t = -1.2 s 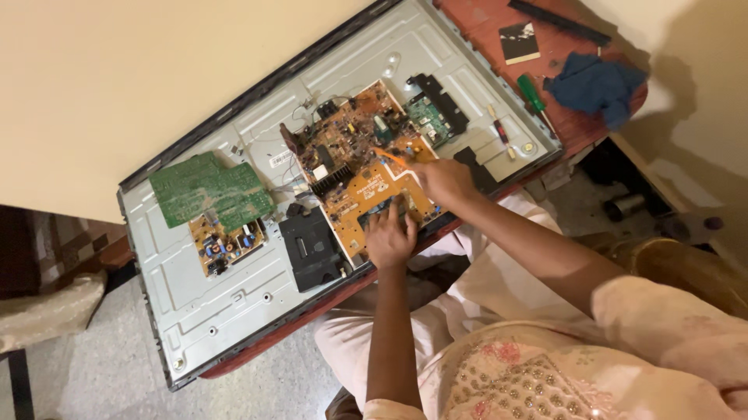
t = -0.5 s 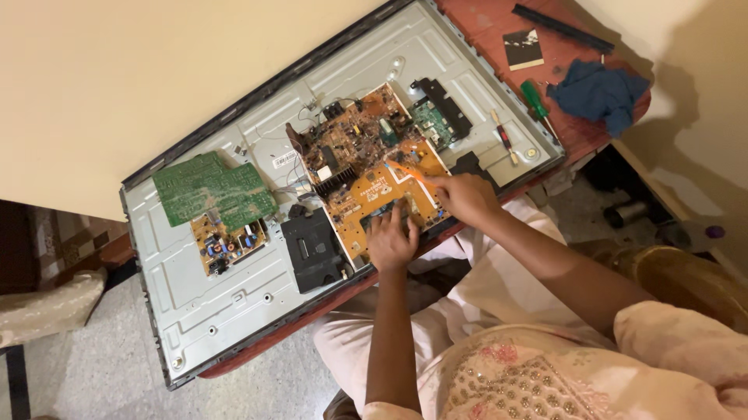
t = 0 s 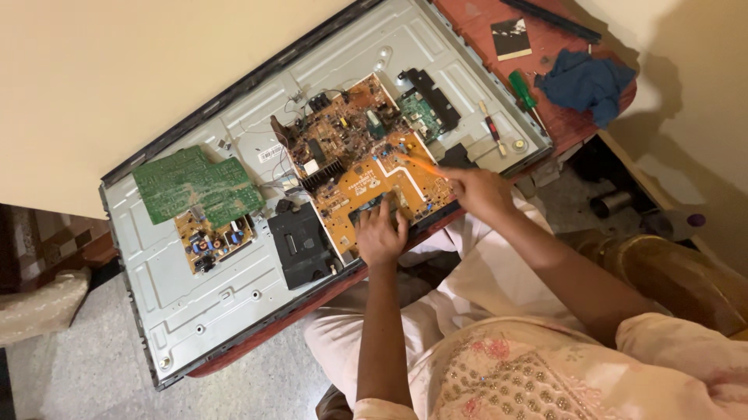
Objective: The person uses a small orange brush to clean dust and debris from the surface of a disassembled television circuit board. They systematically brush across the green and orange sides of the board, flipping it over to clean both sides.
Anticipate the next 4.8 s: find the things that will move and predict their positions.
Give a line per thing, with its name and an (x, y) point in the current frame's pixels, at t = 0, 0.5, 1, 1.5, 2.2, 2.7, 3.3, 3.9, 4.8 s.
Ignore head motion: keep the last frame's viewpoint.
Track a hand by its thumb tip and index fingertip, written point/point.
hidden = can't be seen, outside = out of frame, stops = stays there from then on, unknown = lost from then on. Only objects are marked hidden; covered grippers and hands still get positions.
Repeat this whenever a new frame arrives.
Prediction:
small orange brush: (422, 163) (391, 131) (383, 120) (411, 123) (401, 124) (418, 143) (417, 147) (428, 156) (427, 135)
right hand: (452, 184)/(437, 172) (420, 152)/(404, 132) (412, 138)/(397, 123) (431, 147)/(421, 129) (427, 143)/(417, 127) (441, 162)/(429, 146) (441, 162)/(431, 150) (451, 173)/(444, 158) (449, 156)/(440, 140)

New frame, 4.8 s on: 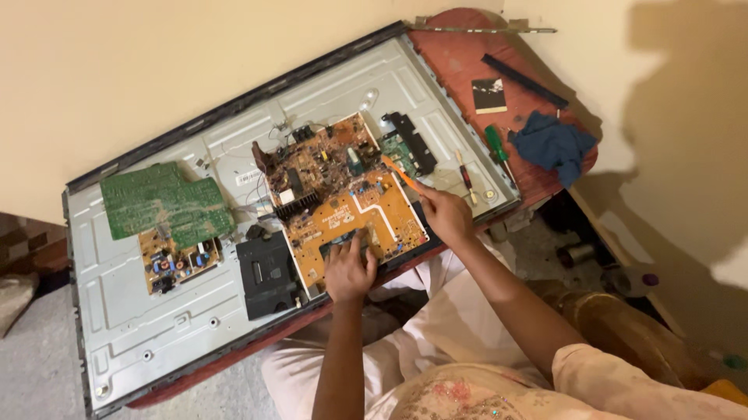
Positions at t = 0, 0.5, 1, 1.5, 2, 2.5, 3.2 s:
small orange brush: (403, 176) (409, 190) (351, 197) (351, 207) (351, 207) (355, 209) (351, 183)
right hand: (423, 198)/(416, 182) (421, 209)/(420, 195) (367, 214)/(354, 193) (368, 231)/(359, 211) (369, 229)/(360, 210) (377, 235)/(367, 218) (373, 210)/(365, 188)

